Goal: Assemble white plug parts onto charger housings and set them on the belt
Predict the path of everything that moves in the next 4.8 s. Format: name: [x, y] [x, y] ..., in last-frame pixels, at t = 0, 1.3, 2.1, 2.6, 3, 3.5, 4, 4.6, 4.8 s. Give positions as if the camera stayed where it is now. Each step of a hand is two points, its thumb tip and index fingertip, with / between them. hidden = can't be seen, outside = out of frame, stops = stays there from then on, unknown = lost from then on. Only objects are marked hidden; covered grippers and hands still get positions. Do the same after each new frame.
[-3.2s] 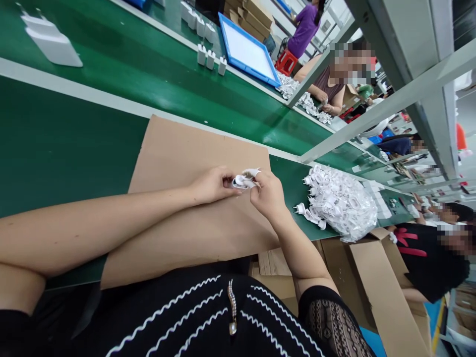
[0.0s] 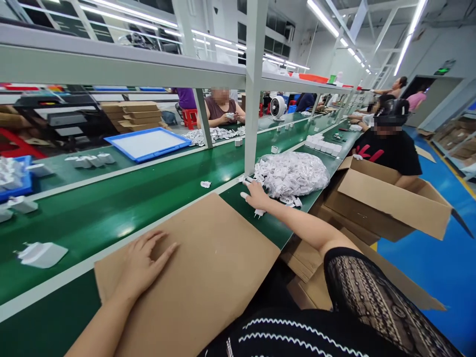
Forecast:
white two-pin plug part: [205, 184] [192, 187] hidden hidden hidden hidden hidden hidden hidden
left hand: [174, 245]/[168, 236] [198, 187]/[194, 183] [247, 182]/[244, 177] [251, 191]/[249, 188] [205, 257]/[201, 234] [203, 275]/[199, 248] [185, 267]/[196, 251] stops
right hand: [245, 194]/[245, 184] [260, 200]/[253, 196] [258, 174]/[259, 171] [263, 185]/[260, 186] [259, 236]/[252, 220] [236, 238]/[229, 230] [236, 209]/[229, 202] [234, 191]/[233, 186] [212, 200]/[206, 203]

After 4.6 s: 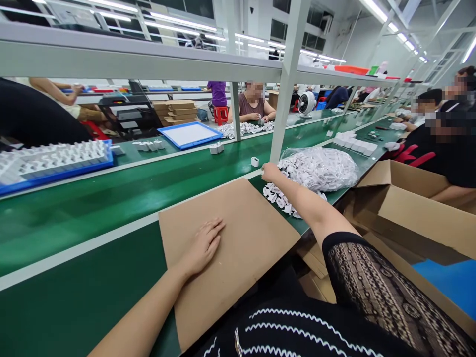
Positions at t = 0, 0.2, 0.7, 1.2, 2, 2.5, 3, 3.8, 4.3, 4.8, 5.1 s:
white charger housing: [255, 162] [255, 162] [255, 162] [255, 162] [242, 196] [219, 219] [214, 222] [205, 229] [155, 199] [133, 209] [133, 209]
white two-pin plug part: hidden [237, 186] [240, 200] [266, 194] [255, 191] [218, 215] [213, 219] [201, 227] [149, 195] [128, 206] [128, 206]
left hand: [219, 236]/[227, 225] [219, 235]/[226, 224] [220, 232]/[223, 225] [227, 177]/[225, 169] [229, 208]/[221, 208] [230, 222]/[227, 221] [229, 222]/[226, 223] [231, 220]/[224, 222] [172, 190]/[165, 187] [153, 208]/[135, 201] [232, 233]/[228, 217]
right hand: [260, 179]/[259, 175] [241, 183]/[236, 186] [233, 199]/[228, 195] [235, 207]/[231, 204] [241, 201]/[236, 196] [226, 211]/[221, 209] [229, 213]/[219, 213] [225, 214]/[218, 207] [224, 205]/[225, 195] [231, 200]/[231, 188] [256, 186]/[266, 177]

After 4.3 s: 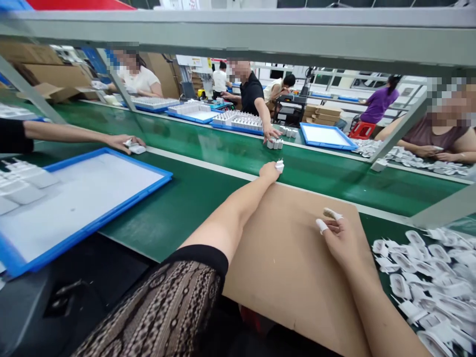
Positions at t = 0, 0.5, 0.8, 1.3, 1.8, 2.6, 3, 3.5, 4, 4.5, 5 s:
white two-pin plug part: hidden hidden hidden [366, 234] [341, 224] [305, 230] [309, 228] [306, 230] stops
left hand: [284, 171]/[281, 167] [266, 175]/[261, 164] [307, 252]/[313, 233] [302, 251]/[308, 243] [304, 242]/[307, 233] [308, 234]/[303, 232] [309, 232]/[300, 233] [307, 230]/[298, 232] [305, 231]/[297, 232] stops
right hand: [320, 218]/[324, 209] [328, 219]/[335, 208] [369, 231]/[396, 233] [363, 237]/[367, 228] [343, 228]/[344, 215] [301, 231]/[309, 223] [302, 227]/[310, 222] [299, 229]/[306, 225] [299, 229]/[304, 225] stops

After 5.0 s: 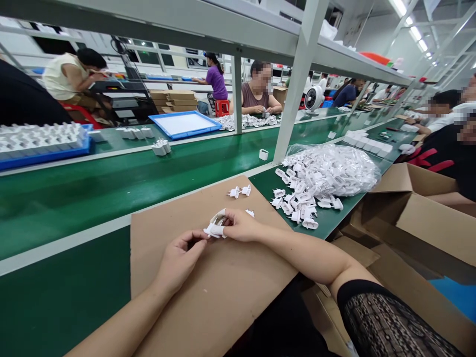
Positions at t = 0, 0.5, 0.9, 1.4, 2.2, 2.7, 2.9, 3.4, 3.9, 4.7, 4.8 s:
white charger housing: [263, 155] [263, 155] [263, 155] [263, 155] [236, 165] [220, 226] [200, 234] [179, 245] [173, 250] [159, 186] [159, 186]
white two-pin plug part: [213, 231] [213, 230] [215, 231] [230, 230] [235, 226] [226, 211] [202, 230] [173, 244] [183, 242] [153, 180] [151, 181]
white two-pin plug part: [250, 213] [250, 213] [250, 213] [250, 213] [250, 213] hidden hidden hidden hidden [232, 203] [231, 202]
left hand: [211, 236]/[208, 238] [211, 236]/[209, 238] [212, 235]/[209, 238] [195, 221]/[190, 218] [230, 169]/[226, 164] [223, 230]/[218, 223] [224, 231]/[221, 228] [220, 233]/[216, 233] [221, 233]/[217, 234] [171, 185]/[144, 173] [183, 190]/[166, 178]
right hand: [208, 236]/[210, 227] [209, 234]/[211, 227] [214, 233]/[210, 227] [219, 236]/[215, 229] [228, 232]/[217, 229] [221, 211]/[217, 207] [222, 222]/[210, 219] [225, 224]/[209, 227] [220, 226]/[208, 221] [226, 201]/[227, 197] [227, 201]/[229, 195]

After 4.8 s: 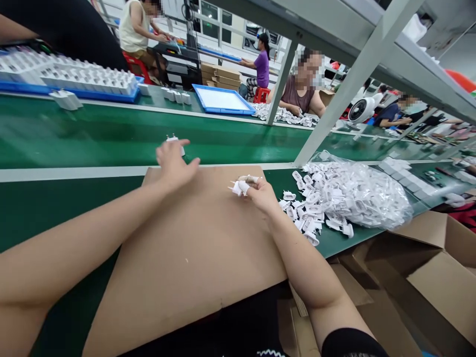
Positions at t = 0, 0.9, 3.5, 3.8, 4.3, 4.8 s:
white charger housing: [178, 148] [134, 156] [134, 156] [134, 156] [134, 156] hidden
white two-pin plug part: [173, 141] [134, 137] [134, 137] [134, 137] hidden hidden
white two-pin plug part: [239, 187] [228, 193] [249, 185] [235, 185] [234, 195] [235, 205]
left hand: [199, 162]/[188, 145] [225, 191]/[223, 193] [227, 195]/[223, 192] [224, 191]/[225, 189] [216, 185]/[215, 185] [247, 158]/[255, 143]
right hand: [235, 185]/[240, 180] [225, 197]/[226, 189] [238, 178]/[238, 175] [234, 189]/[236, 181] [226, 197]/[225, 188] [230, 213]/[223, 202]

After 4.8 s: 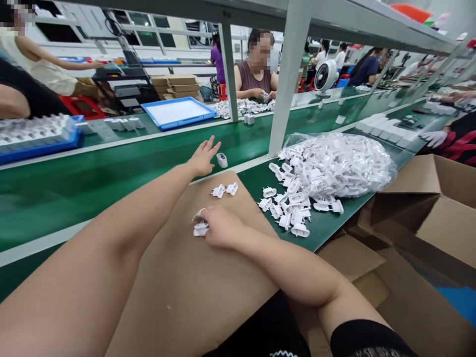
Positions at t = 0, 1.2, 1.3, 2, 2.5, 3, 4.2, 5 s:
white charger housing: [222, 160] [155, 245] [149, 247] [149, 190] [112, 187] hidden hidden hidden
white two-pin plug part: [200, 229] [146, 245] [143, 246] [154, 178] [116, 178] outside stops
white two-pin plug part: [219, 191] [219, 191] [219, 191] [219, 191] [215, 188] [193, 211] [197, 208] [199, 212]
left hand: [215, 166]/[220, 147] [193, 236]/[189, 234] [192, 236]/[188, 235] [170, 191]/[164, 189] [162, 190]/[142, 180] [182, 215]/[191, 222] [188, 220]/[191, 220] [192, 221]/[195, 223]
right hand: [207, 233]/[196, 225] [198, 226]/[175, 228] [199, 226]/[178, 229] [226, 194]/[222, 184] [212, 186]/[215, 180] [184, 217]/[187, 208] [192, 210]/[196, 195] [188, 217]/[195, 202]

